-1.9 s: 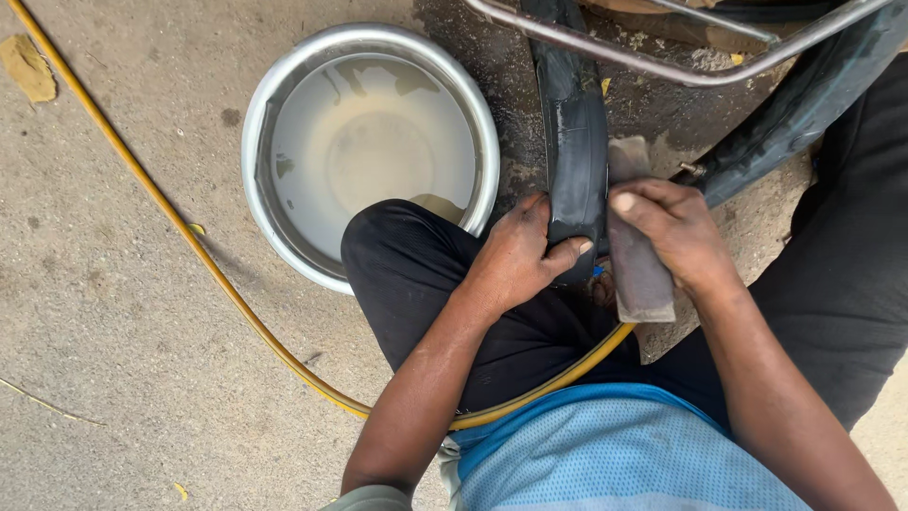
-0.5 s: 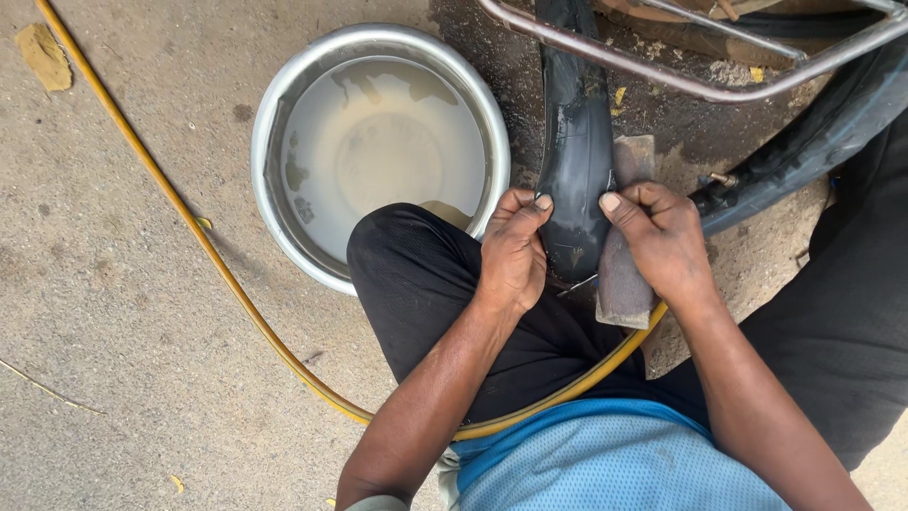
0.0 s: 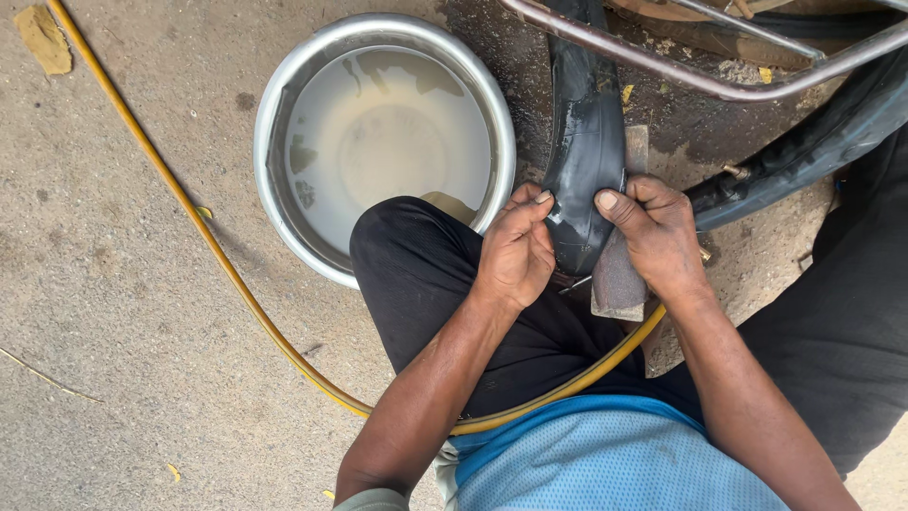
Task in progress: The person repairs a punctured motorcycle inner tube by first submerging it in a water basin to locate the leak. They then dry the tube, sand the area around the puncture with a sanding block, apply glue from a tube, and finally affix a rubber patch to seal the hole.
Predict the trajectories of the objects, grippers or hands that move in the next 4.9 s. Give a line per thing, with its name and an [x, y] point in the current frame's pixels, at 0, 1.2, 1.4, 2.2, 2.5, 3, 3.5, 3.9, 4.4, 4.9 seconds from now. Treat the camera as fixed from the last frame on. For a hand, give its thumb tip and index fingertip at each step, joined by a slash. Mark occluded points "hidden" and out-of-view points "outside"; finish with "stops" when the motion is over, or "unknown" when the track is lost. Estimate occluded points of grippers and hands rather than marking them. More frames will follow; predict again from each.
black rubber inner tube: [586, 163] [591, 157] [588, 152] [597, 106] [614, 125] [606, 136] [610, 156] [610, 156] [601, 158] [596, 145]
gray-brown sanding block: [623, 234] [634, 231] [625, 236] [633, 220] [641, 242] [648, 156] [714, 148] [706, 173] [648, 232] [636, 237]
left hand: [545, 196]/[541, 197] [574, 227]/[570, 190] [593, 225]/[586, 192] [587, 213]/[579, 185] [597, 225]/[592, 204] [591, 229]/[581, 216] [592, 231]/[574, 220] [588, 231]/[579, 203] [571, 234]/[567, 202] [564, 244]/[570, 220]
right hand: [596, 197]/[605, 213] [618, 195]/[627, 215] [613, 194]/[620, 208] [636, 193]/[701, 104] [649, 197]/[735, 115] [654, 155]/[698, 106] [706, 159]/[806, 76] [697, 157]/[805, 82] [649, 225]/[711, 152] [634, 201]/[709, 121]

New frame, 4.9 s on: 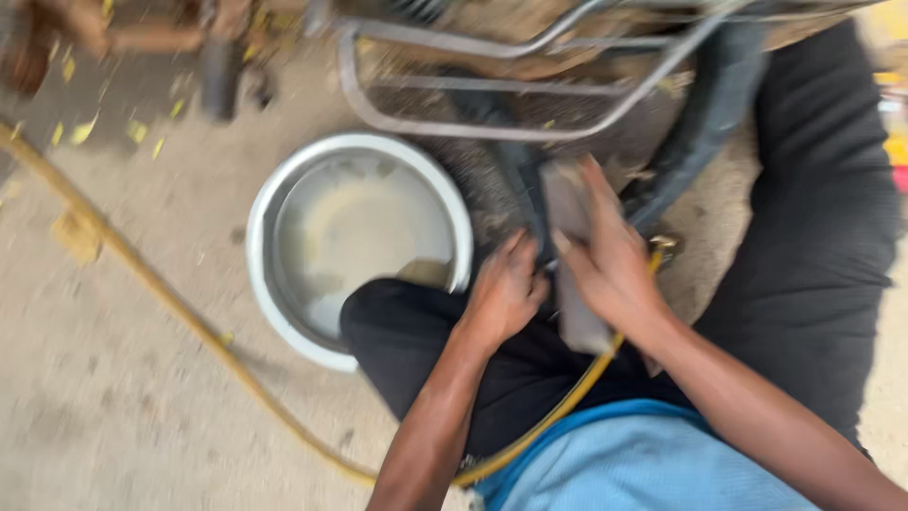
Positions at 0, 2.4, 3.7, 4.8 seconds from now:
black rubber inner tube: [526, 185] [663, 108] [534, 178] [523, 174]
gray-brown sanding block: [576, 255] hidden [583, 163] [563, 208]
left hand: [530, 276]/[528, 254] [633, 173]/[609, 142] [536, 249]/[521, 217] [540, 256]/[533, 241]
right hand: [565, 225]/[594, 145] [566, 297]/[589, 223] [574, 153]/[606, 81] [562, 185]/[590, 101]

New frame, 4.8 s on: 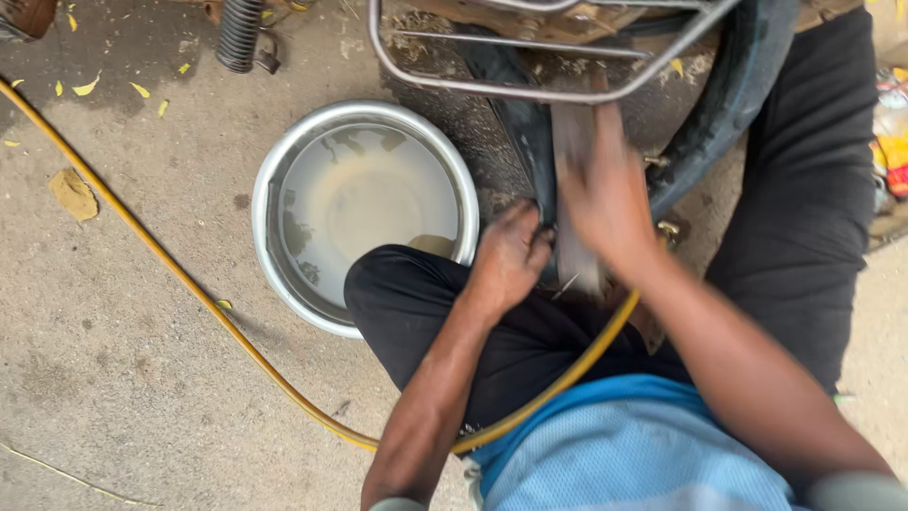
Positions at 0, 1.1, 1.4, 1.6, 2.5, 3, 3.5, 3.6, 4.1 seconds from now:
black rubber inner tube: [536, 156] [523, 149] [540, 168] [524, 159] [533, 175] [539, 159] [547, 170] stops
gray-brown sanding block: [576, 192] [571, 234] [605, 165] [565, 203] [628, 207] [582, 135] [614, 162] [598, 242] [656, 200]
left hand: [549, 240]/[543, 225] [537, 242]/[537, 200] [533, 240]/[529, 210] [531, 244]/[528, 204] [541, 242]/[527, 215] [544, 241]/[536, 215] [544, 241]/[534, 215] [545, 245]/[535, 221] [552, 243]/[530, 227]
right hand: [576, 168]/[611, 82] [566, 200]/[597, 119] [586, 152]/[634, 69] [561, 173]/[590, 117] [617, 194]/[658, 116] [571, 123]/[607, 65] [586, 153]/[629, 84] [582, 202]/[628, 117] [648, 168]/[701, 91]

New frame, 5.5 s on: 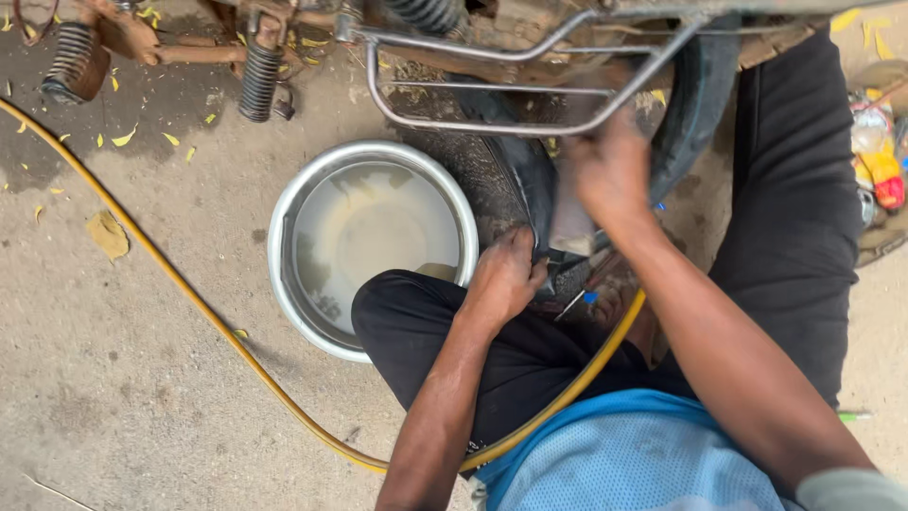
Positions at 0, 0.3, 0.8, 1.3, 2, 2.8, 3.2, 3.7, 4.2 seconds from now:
black rubber inner tube: [533, 185] [515, 184] [510, 183] [524, 190] [516, 165] [532, 204] [522, 204] [535, 181] [532, 214]
gray-brown sanding block: [580, 163] [552, 212] [545, 174] [572, 169] [555, 265] [632, 216] [617, 233] [575, 162] [595, 186]
right hand: [575, 152]/[606, 90] [545, 191]/[566, 117] [547, 166]/[564, 120] [576, 155]/[603, 97] [545, 229]/[560, 158] [624, 189]/[665, 123] [604, 217]/[634, 143] [581, 148]/[596, 107] [580, 159]/[622, 80]

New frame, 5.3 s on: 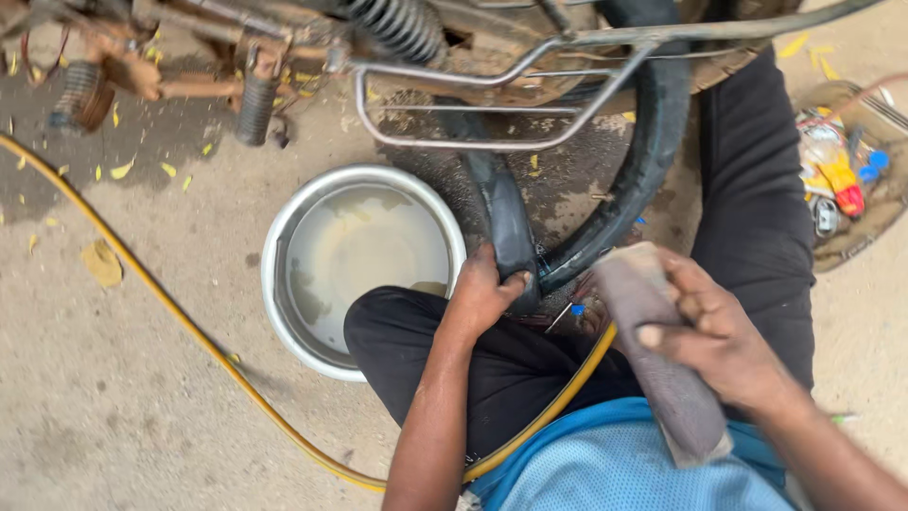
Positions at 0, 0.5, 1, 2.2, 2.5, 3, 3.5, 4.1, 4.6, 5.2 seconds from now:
black rubber inner tube: [508, 220] [510, 213] [512, 199] [507, 199] [518, 203] [497, 196] [493, 199] [507, 207] [502, 209] [499, 233]
gray-brown sanding block: [661, 355] [585, 283] [522, 189] [529, 200] [521, 289] [528, 238] [517, 198] [538, 289] [537, 287] [860, 237]
left hand: [527, 272]/[500, 252] [530, 269]/[505, 245] [527, 270]/[515, 240] [528, 269]/[517, 251] [526, 274]/[517, 257] [523, 278]/[515, 258] [518, 277]/[509, 260] [517, 278]/[502, 262] [509, 282]/[499, 266] [509, 286]/[487, 270]
right hand: [651, 340]/[637, 250] [615, 263]/[636, 173] [535, 175]/[556, 103] [535, 189]/[545, 127] [549, 251]/[563, 175] [538, 226]/[556, 157] [525, 214]/[546, 146] [546, 277]/[561, 204] [534, 260]/[548, 188] outside/[906, 210]

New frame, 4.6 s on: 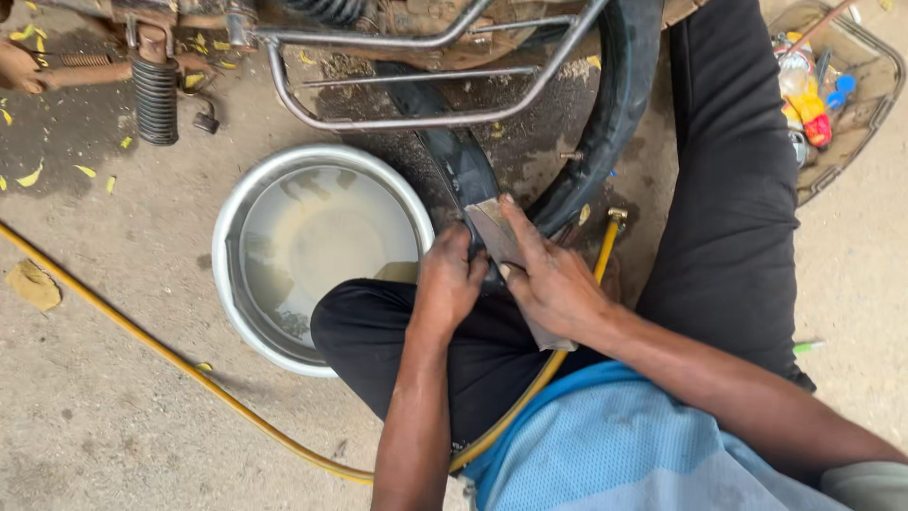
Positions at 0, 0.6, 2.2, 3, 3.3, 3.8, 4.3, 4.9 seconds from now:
black rubber inner tube: [468, 173] [468, 200] [475, 182] stops
gray-brown sanding block: [518, 274] [863, 171] [782, 232] stops
yellow and red glue tube: [812, 116] [812, 116] hidden [520, 205] [522, 205] [526, 207] [524, 207] [570, 184]
left hand: [485, 252]/[472, 236] [486, 257]/[460, 242] [508, 242]/[481, 230] [477, 214]/[491, 215] [456, 209]/[469, 207] [459, 212]/[456, 212] [457, 213]/[461, 208] [494, 244]/[468, 225]
right hand: [510, 230]/[517, 150] [894, 138]/[889, 129] [823, 153]/[813, 144] [503, 194]/[508, 194] [507, 194]/[506, 190] [508, 196]/[509, 189] [506, 196]/[507, 186] [572, 151]/[556, 175]

